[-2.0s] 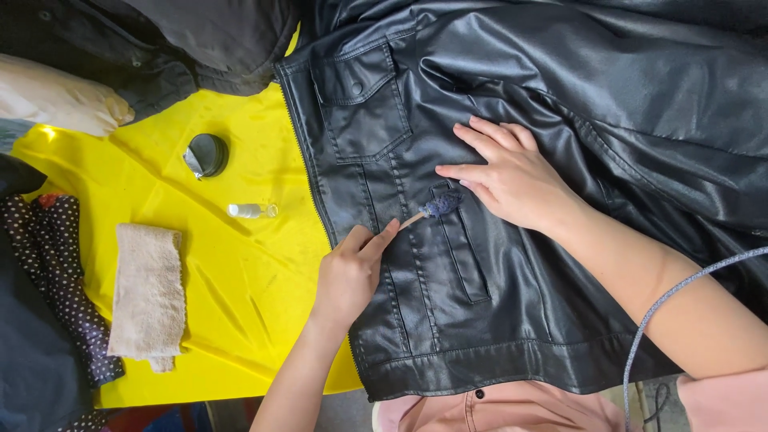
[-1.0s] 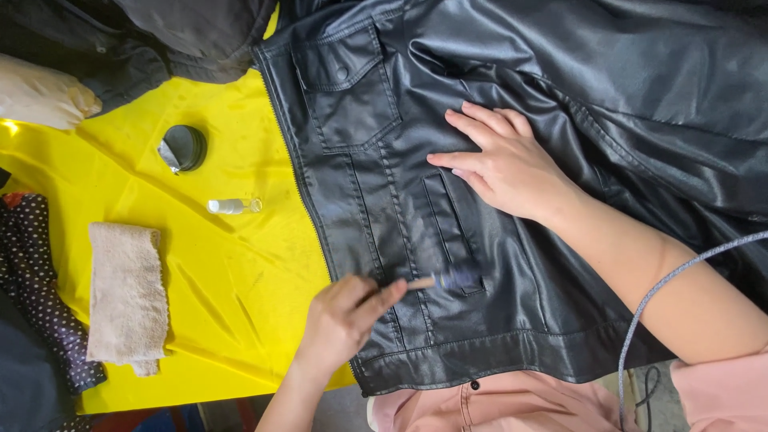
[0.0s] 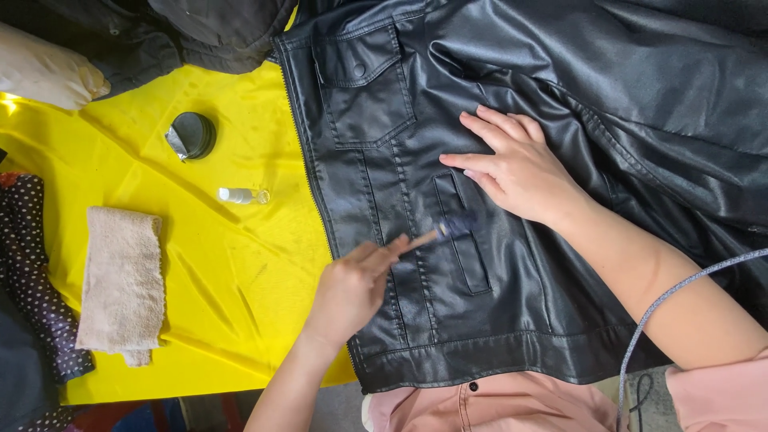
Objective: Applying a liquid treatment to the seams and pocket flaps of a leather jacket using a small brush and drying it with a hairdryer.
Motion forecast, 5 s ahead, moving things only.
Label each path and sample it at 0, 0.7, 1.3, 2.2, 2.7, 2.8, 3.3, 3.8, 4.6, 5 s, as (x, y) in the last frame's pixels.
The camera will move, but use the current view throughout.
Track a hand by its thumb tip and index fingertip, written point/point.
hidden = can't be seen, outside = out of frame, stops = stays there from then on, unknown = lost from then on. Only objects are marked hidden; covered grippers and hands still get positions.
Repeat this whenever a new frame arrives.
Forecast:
black leather jacket: (530, 168) (530, 168) (492, 165) (521, 135) (498, 110) (511, 113) (501, 60) (507, 91) (483, 95) (483, 95)
wooden stick brush with dark cloth tip: (427, 238) (386, 242) (305, 197) (272, 130) (302, 108) (359, 176) (385, 141) (385, 141) (263, 265) (220, 290)
left hand: (383, 259)/(407, 246) (347, 265)/(362, 252) (312, 224)/(309, 196) (293, 135)/(305, 144) (315, 151)/(315, 121) (342, 198)/(352, 165) (366, 154)/(369, 129) (365, 153)/(371, 130) (274, 264)/(282, 268) (232, 328)/(217, 304)
right hand: (468, 171)/(447, 164) (466, 168)/(447, 161) (488, 131)/(468, 111) outside (502, 89)/outside (495, 136)/(505, 57) (480, 67)/(471, 22) (553, 226)/(557, 167) (574, 242)/(562, 188) (445, 234)/(427, 200)

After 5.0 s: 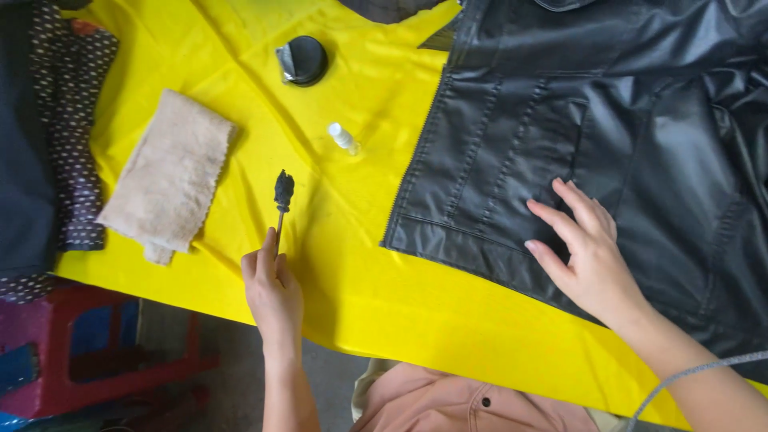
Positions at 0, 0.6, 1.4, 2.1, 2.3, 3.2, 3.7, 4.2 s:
wooden stick brush with dark cloth tip: (281, 218) (292, 202) (294, 203) (261, 75) (275, 60) (282, 72) (262, 49) (257, 53)
left hand: (278, 260)/(272, 231) (301, 223)/(282, 194) (321, 206)/(270, 176) (238, 105)/(249, 76) (257, 89)/(266, 60) (260, 98)/(278, 73) (252, 86)/(254, 64) (253, 94)/(250, 66)

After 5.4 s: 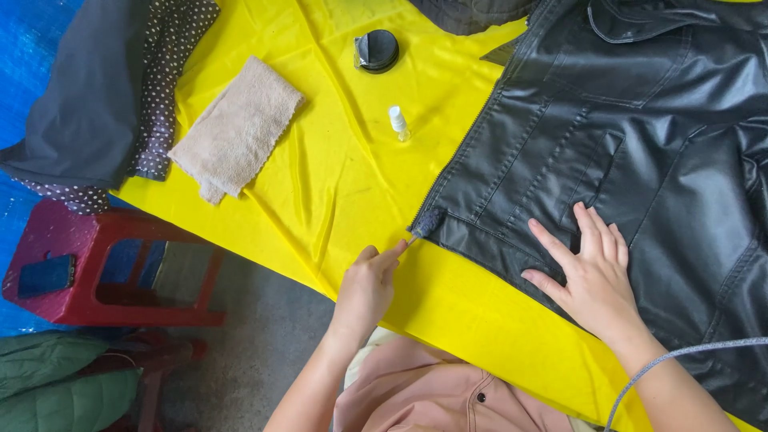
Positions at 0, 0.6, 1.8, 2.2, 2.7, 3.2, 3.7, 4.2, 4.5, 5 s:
wooden stick brush with dark cloth tip: (410, 240) (415, 242) (443, 252) (443, 248) (424, 229) (440, 261) (449, 272) (422, 231) (443, 246) (422, 248)
left hand: (388, 267)/(404, 244) (389, 271)/(410, 243) (421, 279)/(441, 258) (417, 271)/(436, 250) (407, 254)/(421, 236) (409, 296)/(428, 264) (407, 305)/(429, 268) (393, 267)/(415, 236) (411, 278)/(434, 244) (394, 283)/(413, 254)

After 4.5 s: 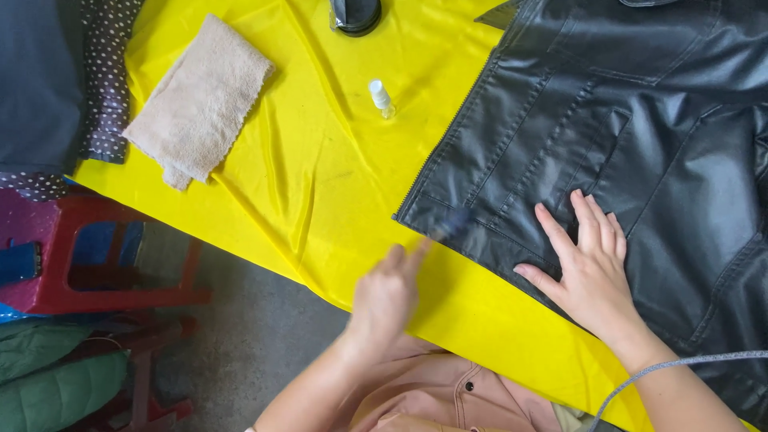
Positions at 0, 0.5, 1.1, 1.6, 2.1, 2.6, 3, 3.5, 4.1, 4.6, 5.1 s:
wooden stick brush with dark cloth tip: (432, 240) (409, 241) (429, 271) (439, 248) (461, 256) (416, 243) (412, 241) (455, 254) (433, 248) (402, 237) (406, 239)
left hand: (398, 274)/(422, 238) (380, 279)/(400, 248) (398, 296)/(416, 270) (405, 274)/(425, 248) (414, 284)/(443, 254) (387, 281)/(405, 250) (384, 271)/(399, 248) (418, 283)/(443, 256) (390, 279)/(416, 253) (377, 268)/(388, 246) (367, 265)/(381, 245)

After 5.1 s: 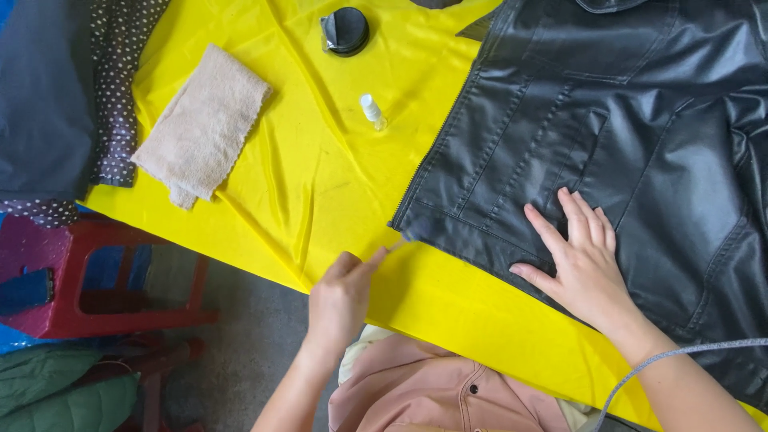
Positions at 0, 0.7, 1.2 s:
wooden stick brush with dark cloth tip: (402, 242) (421, 248) (424, 249)
left hand: (365, 269)/(378, 249) (387, 276)/(408, 255) (394, 277)/(411, 254)

